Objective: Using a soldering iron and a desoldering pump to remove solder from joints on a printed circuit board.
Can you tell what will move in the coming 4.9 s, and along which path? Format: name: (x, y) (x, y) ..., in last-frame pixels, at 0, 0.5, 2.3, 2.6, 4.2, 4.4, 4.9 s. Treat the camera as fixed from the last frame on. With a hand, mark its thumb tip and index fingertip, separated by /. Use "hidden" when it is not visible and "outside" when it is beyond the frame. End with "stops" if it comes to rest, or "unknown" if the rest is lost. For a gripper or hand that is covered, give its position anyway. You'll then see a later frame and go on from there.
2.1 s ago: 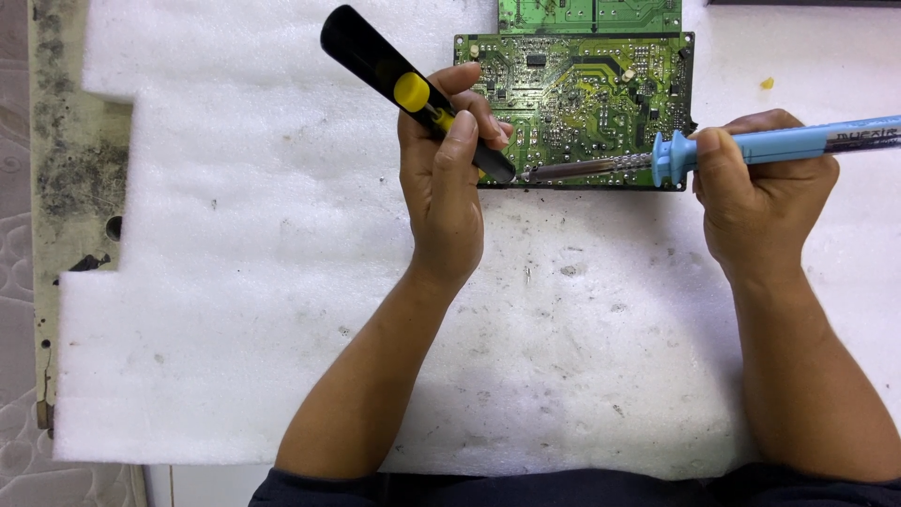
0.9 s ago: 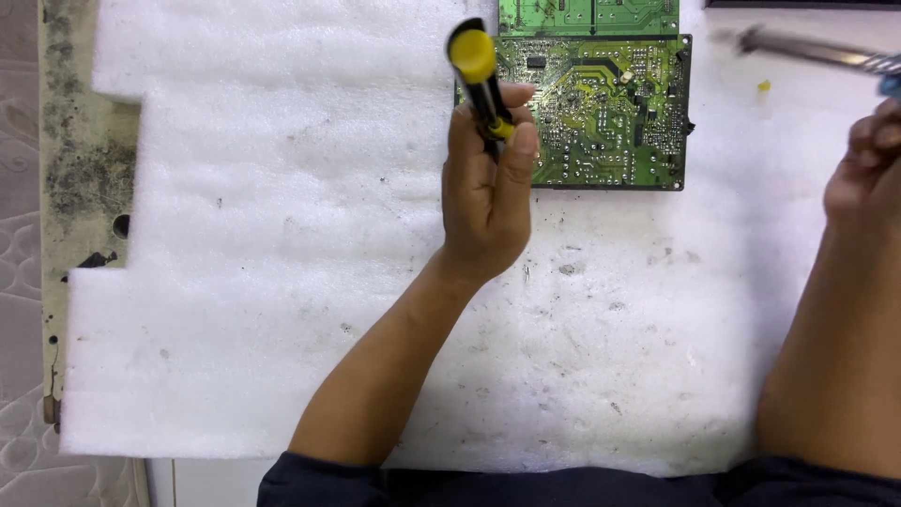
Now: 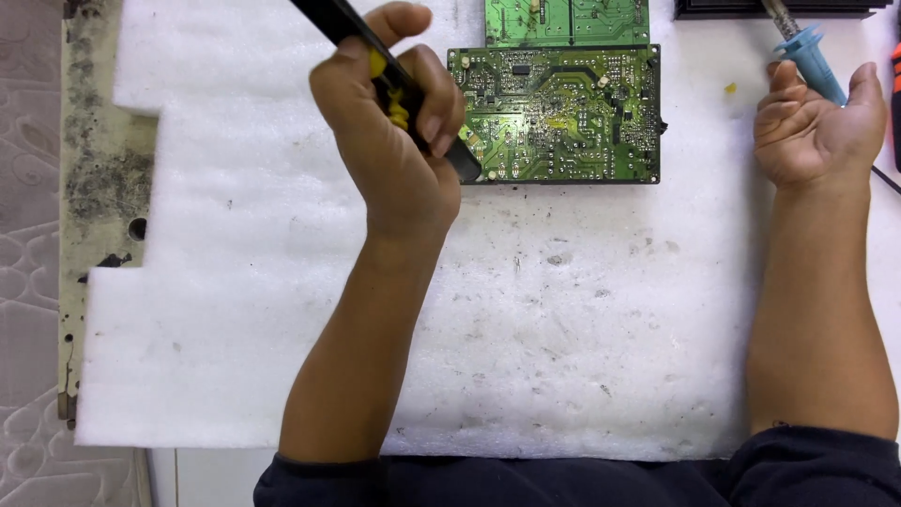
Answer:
black and yellow desoldering pump: (390, 82) (379, 74) (488, 42) (648, 56) hidden hidden hidden
blue and silver desoldering pump: hidden hidden hidden hidden outside (556, 22) outside
left hand: (355, 47)/(429, 37) (267, 36)/(419, 31) (510, 7)/outside (623, 27)/(687, 49) (599, 25)/outside (594, 30)/outside (532, 2)/outside
right hand: (870, 67)/(786, 64) (640, 141)/(641, 114) unknown

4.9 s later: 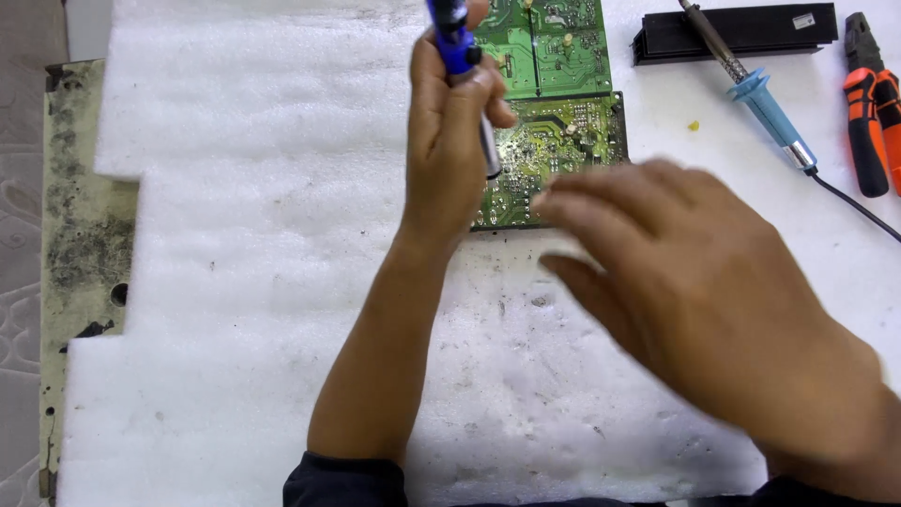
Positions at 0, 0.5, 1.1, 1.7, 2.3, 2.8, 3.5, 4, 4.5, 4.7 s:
blue and silver desoldering pump: (462, 68) (424, 86) (413, 85) (375, 87) (367, 135) (387, 138) (371, 138) (378, 135) (387, 134) (387, 135)
soldering iron with light blue handle: (753, 89) (753, 89) (754, 84) (788, 30) (674, 150) (653, 168) (641, 173) stops
left hand: (484, 72)/(480, 15) (400, 33)/(459, 105) (387, 44)/(454, 82) (330, 36)/(399, 24) (350, 131)/(400, 113) (375, 123)/(426, 132) (393, 130)/(407, 113) (370, 125)/(411, 113) (374, 120)/(413, 98) (372, 120)/(395, 83)
right hand: (545, 259)/(541, 201) (651, 173)/(637, 167) (801, 84)/(761, 83) (806, 30)/(774, 50) (707, 122)/(676, 144) (677, 132)/(648, 160) (664, 141)/(638, 165) stops

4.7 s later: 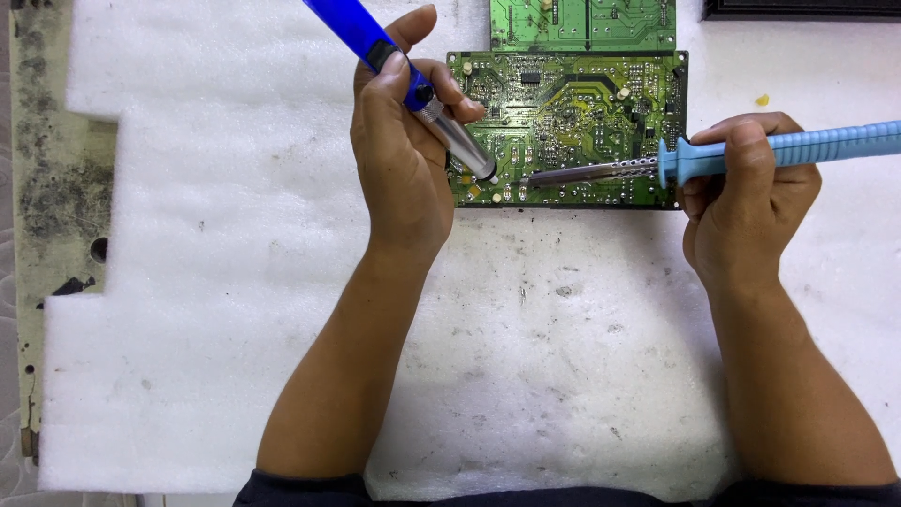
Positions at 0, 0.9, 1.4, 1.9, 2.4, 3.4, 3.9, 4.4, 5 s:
left hand: (394, 67)/(425, 20) (375, 65)/(430, 51) (373, 66)/(427, 52) (399, 72)/(448, 58) (405, 74)/(455, 62) (412, 78)/(459, 67) stops

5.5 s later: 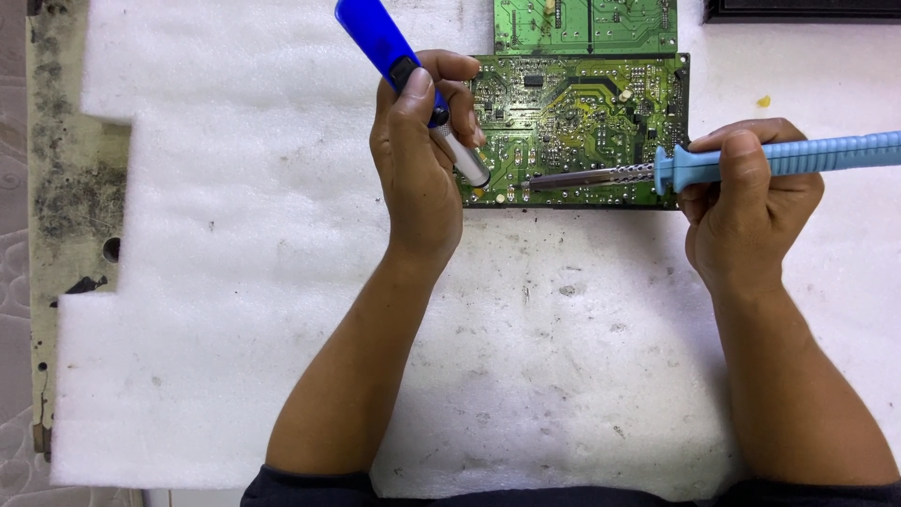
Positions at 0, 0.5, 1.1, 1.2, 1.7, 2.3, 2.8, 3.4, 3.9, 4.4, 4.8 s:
blue and silver desoldering pump: (424, 97) (422, 99) (410, 99) (409, 99) (393, 101) (391, 106) (400, 102) (408, 103) stops
soldering iron with light blue handle: (703, 166) (694, 162) (675, 154) (682, 166) (684, 178) (693, 158) (696, 148) (694, 160) (692, 172) (693, 183) (693, 188)
left hand: (423, 81)/(466, 74) (422, 82)/(465, 76) (404, 79)/(448, 71) (400, 78)/(445, 70) (378, 75)/(428, 68) (371, 82)/(421, 73) (388, 76)/(428, 67) (412, 78)/(435, 64) (418, 80)/(435, 63) stops
right hand: (739, 128)/(708, 154) (699, 127)/(696, 149) (661, 110)/(663, 153) (677, 120)/(676, 161) (667, 143)/(671, 163) (684, 122)/(685, 142) (695, 116)/(683, 134) (695, 140)/(673, 142) (691, 156)/(676, 151) (685, 179)/(673, 166) (686, 187)/(674, 174)

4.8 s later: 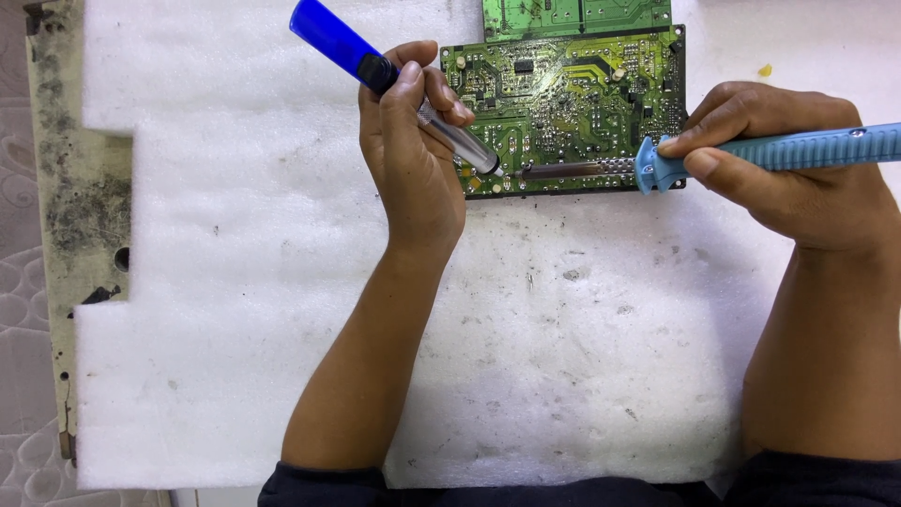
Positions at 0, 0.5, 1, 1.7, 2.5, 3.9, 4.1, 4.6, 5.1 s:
blue and silver desoldering pump: (403, 96) (403, 95) (405, 96) (409, 95) (483, 103) (348, 90) (364, 77) (357, 110) (357, 96)
soldering iron with light blue handle: (694, 162) (693, 170) (693, 175) (687, 192) (847, 97) (711, 134) (701, 141) (702, 146) (697, 155)
left hand: (412, 75)/(431, 55) (414, 75)/(431, 54) (419, 76)/(432, 54) (423, 76)/(437, 54) (522, 120)/(524, 80) (342, 59)/(345, 14) (375, 57)/(358, 18) (305, 70)/(325, 67) (317, 57)/(312, 40)
right hand: (687, 162)/(673, 149) (681, 173)/(666, 157) (680, 177)/(665, 165) (667, 196)/(659, 183) (900, 67)/(846, 73) (722, 89)/(706, 113) (706, 103)/(699, 124) (716, 98)/(705, 124) (711, 106)/(710, 132)

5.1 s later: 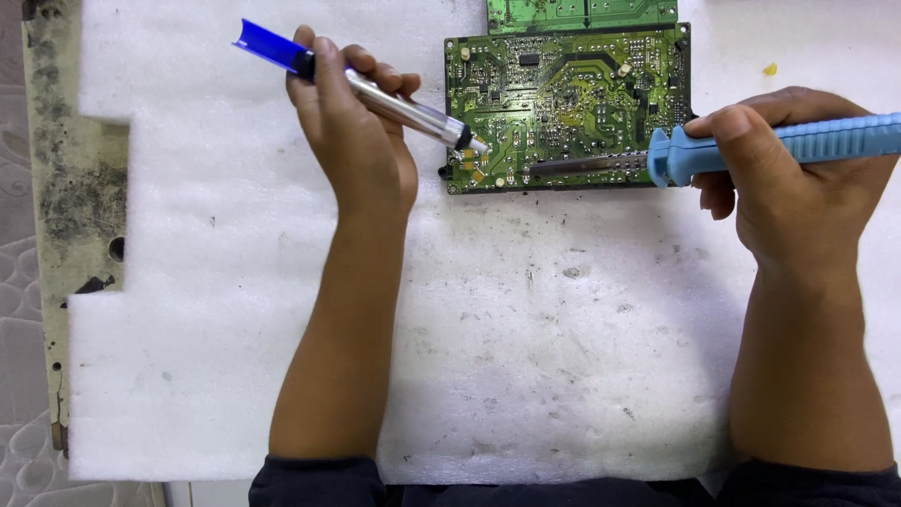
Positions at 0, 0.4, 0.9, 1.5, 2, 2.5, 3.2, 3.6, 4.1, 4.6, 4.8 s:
blue and silver desoldering pump: (359, 87) (383, 76) (397, 74) (403, 71) (399, 73) (403, 73) (408, 74) (407, 73) (416, 75) (420, 79) (422, 80)
soldering iron with light blue handle: (704, 154) (694, 162) (681, 175) (669, 204) (673, 207) (676, 208) (679, 209) (679, 206) (678, 205) (677, 212) (678, 214)
left hand: (319, 47)/(315, 29) (393, 55)/(349, 8) (411, 60)/(367, 8) (417, 53)/(364, 0) (413, 51)/outside (417, 55)/(385, 6) (429, 61)/(397, 11) (427, 60)/(393, 6) (436, 65)/(406, 11) (445, 69)/(410, 15) (449, 71)/(410, 15)
right hand: (719, 104)/(718, 130) (702, 117)/(691, 137) (675, 132)/(679, 147) (639, 188)/(658, 179) (642, 206)/(647, 185) (647, 222)/(647, 196) (653, 232)/(644, 197) (652, 229)/(646, 194) (651, 225)/(657, 191) (651, 247)/(654, 206) (655, 252)/(655, 210)

